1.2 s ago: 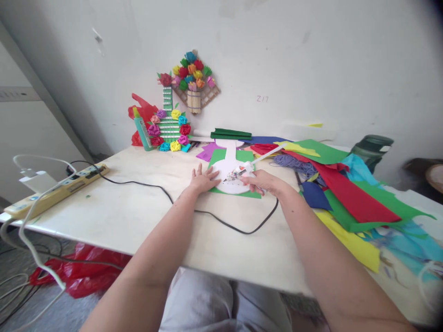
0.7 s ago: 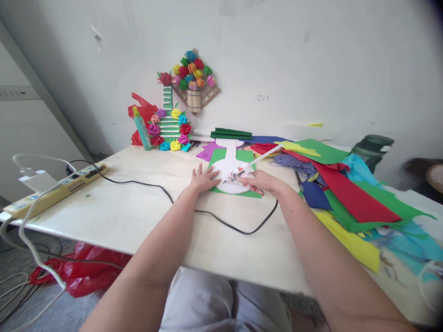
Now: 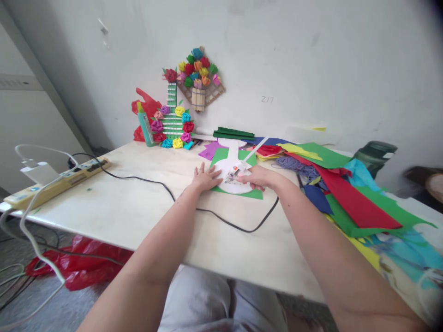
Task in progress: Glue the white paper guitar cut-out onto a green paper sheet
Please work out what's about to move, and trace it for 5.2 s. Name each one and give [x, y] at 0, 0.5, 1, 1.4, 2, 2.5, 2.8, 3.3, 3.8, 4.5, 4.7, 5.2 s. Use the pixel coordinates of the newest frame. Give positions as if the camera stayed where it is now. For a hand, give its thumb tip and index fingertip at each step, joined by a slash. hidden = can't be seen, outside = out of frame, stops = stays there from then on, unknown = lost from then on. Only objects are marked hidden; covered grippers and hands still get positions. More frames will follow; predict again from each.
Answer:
white hot glue gun: [239, 172] [232, 168] [232, 168] [232, 167] [233, 167] [232, 168] [232, 167] [234, 168] [244, 161] [241, 167] stops
right hand: [234, 180]/[244, 182] [229, 179]/[241, 178] [229, 180]/[241, 179] [230, 178]/[242, 179] [228, 180]/[241, 180] [227, 181]/[242, 180] [227, 183]/[242, 180] [230, 181]/[243, 181] [240, 172]/[252, 175] [238, 177]/[250, 179] stops

